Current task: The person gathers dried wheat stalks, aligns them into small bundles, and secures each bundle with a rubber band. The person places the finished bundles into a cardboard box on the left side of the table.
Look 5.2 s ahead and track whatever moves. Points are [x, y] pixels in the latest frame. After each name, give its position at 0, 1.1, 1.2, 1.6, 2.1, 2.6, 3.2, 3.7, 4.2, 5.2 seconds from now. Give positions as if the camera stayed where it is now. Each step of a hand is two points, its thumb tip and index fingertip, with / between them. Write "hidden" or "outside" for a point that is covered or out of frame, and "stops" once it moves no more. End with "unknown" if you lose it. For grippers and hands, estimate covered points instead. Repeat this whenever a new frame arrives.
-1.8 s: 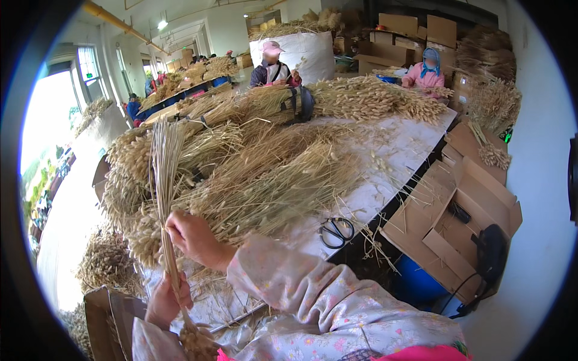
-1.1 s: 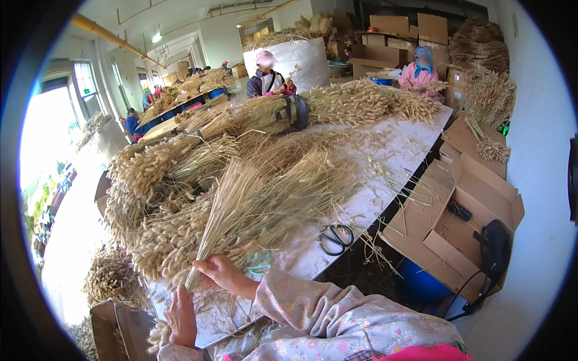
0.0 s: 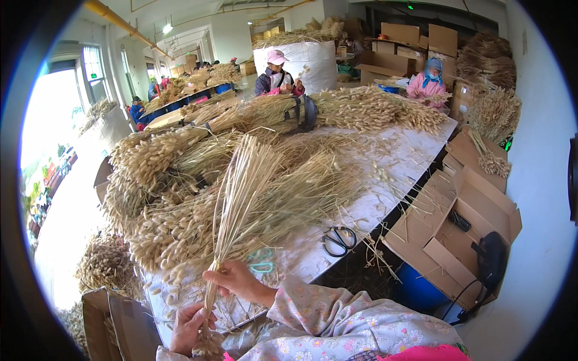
large tied bundle of dried stalks: [219, 257] [237, 273] [230, 280] [168, 322] [129, 284] hidden hidden hidden hidden hidden
left hand: [204, 311]/[213, 311] [211, 316]/[205, 314] [207, 318]/[200, 315] [171, 324]/[163, 317] [147, 349]/[124, 340] unknown
right hand: [205, 273]/[215, 283] [245, 234]/[246, 243] [259, 223]/[260, 239] [294, 186]/[293, 188] [205, 322]/[209, 318] outside/[210, 356] [236, 355]/[226, 351] [246, 310]/[241, 308] [258, 242]/[257, 242] [227, 306]/[218, 299]

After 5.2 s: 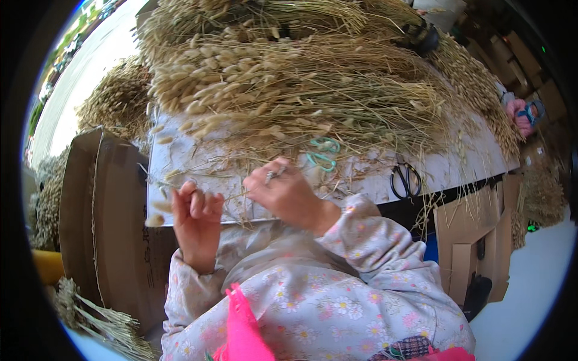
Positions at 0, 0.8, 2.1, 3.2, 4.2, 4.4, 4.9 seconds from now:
small bunch of fluffy dried stalks: [191, 199] [173, 213] [165, 228] [160, 220] [179, 234] stops
left hand: [173, 190]/[190, 189] [145, 199]/[155, 192] [134, 220]/[149, 200] [134, 205]/[138, 207] unknown
right hand: [259, 195]/[253, 182] [343, 166]/[335, 152] [166, 241]/[173, 208] [318, 191]/[311, 167] [243, 161]/[241, 156] [222, 179]/[222, 171] [222, 144]/[225, 145]

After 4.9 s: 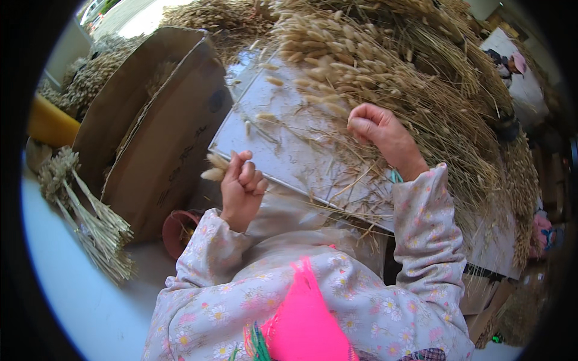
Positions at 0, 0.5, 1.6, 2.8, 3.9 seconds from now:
small bunch of fluffy dried stalks: [248, 179] [258, 171] [265, 162] [252, 159] [254, 162]
left hand: [232, 152]/[247, 156] [250, 146]/[268, 138] [247, 130]/[256, 139] [228, 131]/[235, 141] [236, 134]/[247, 142]
right hand: [351, 123]/[350, 125] [284, 168]/[288, 163] [396, 145]/[397, 140] [394, 195]/[394, 193] [403, 127]/[404, 125]

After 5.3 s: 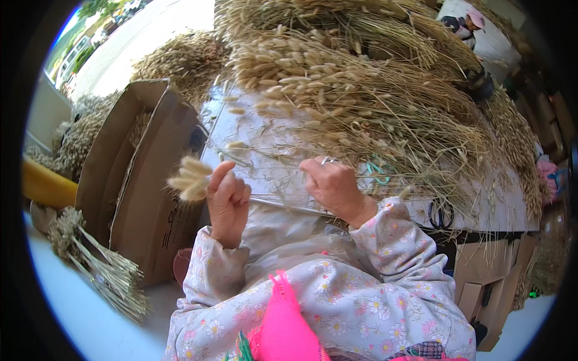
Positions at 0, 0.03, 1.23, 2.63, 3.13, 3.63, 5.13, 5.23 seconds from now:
small bunch of fluffy dried stalks: [235, 193] [235, 192] [221, 188] [225, 179] [238, 171] [247, 172] [238, 189] [253, 184]
left hand: [231, 177]/[230, 162] [225, 174]/[229, 166] [206, 167]/[220, 161] [210, 153]/[233, 147] [224, 151]/[237, 139] [230, 154]/[253, 145] [235, 185]/[272, 156] [242, 186]/[277, 158]
right hand: [309, 173]/[306, 171] [307, 174]/[306, 173] [313, 182]/[320, 181] [383, 188]/[374, 162] [317, 183]/[318, 181] [319, 189]/[318, 183] [238, 215]/[235, 192] [236, 220]/[233, 162]

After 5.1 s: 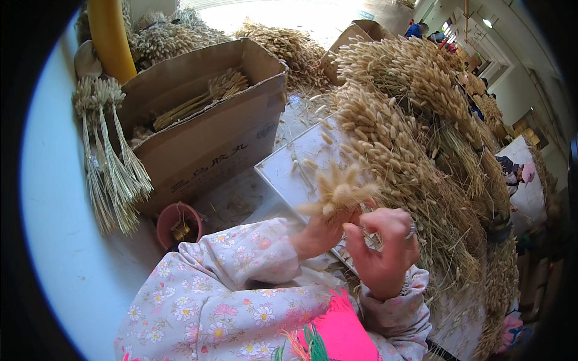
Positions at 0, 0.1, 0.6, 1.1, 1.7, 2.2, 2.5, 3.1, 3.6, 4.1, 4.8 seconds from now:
small bunch of fluffy dried stalks: [343, 208] [342, 209] [354, 224] [301, 205] [299, 205] [307, 206] [297, 203] [296, 196] [309, 198] [313, 200] [309, 208]
left hand: [332, 201]/[367, 200] [338, 205]/[367, 203] [352, 225]/[364, 208] [299, 169]/[304, 183] [297, 176]/[302, 190] [313, 181]/[323, 180] [299, 172]/[313, 173] [297, 164]/[309, 166] [312, 170]/[327, 174] [317, 176]/[320, 192] [316, 182]/[332, 187]
right hand: [342, 226]/[367, 212] [341, 228]/[385, 195] [350, 224]/[387, 179] [352, 239]/[355, 230] [410, 221]/[411, 221] [347, 218]/[349, 218] [361, 245]/[362, 246] [423, 286]/[423, 284] [373, 251]/[375, 236] [339, 238]/[339, 228] [334, 240]/[331, 232]

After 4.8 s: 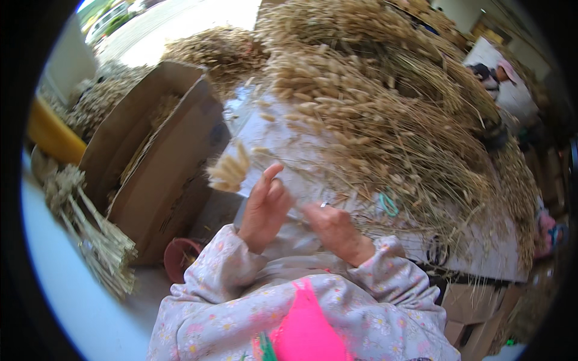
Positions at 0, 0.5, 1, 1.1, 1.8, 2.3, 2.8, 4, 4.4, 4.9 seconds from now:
small bunch of fluffy dried stalks: [266, 199] [267, 201] [264, 202] [263, 204] [264, 200] [259, 203] [264, 195] [260, 193] [270, 196] [250, 191]
left hand: [259, 172]/[278, 169] [253, 171]/[263, 190] [249, 169]/[259, 187] [249, 170]/[259, 188] [258, 172]/[267, 176] [256, 174]/[263, 161] [268, 170]/[277, 164] [263, 162]/[269, 160] [265, 164]/[270, 161] [238, 159]/[245, 155]
right hand: [310, 218]/[304, 212] [398, 148]/[401, 147] [420, 160]/[420, 164] [425, 155]/[426, 156] [369, 169]/[368, 170] [370, 172]/[373, 171] [391, 170]/[391, 171] [361, 201]/[361, 198] [412, 220]/[415, 219] [440, 228]/[441, 216]

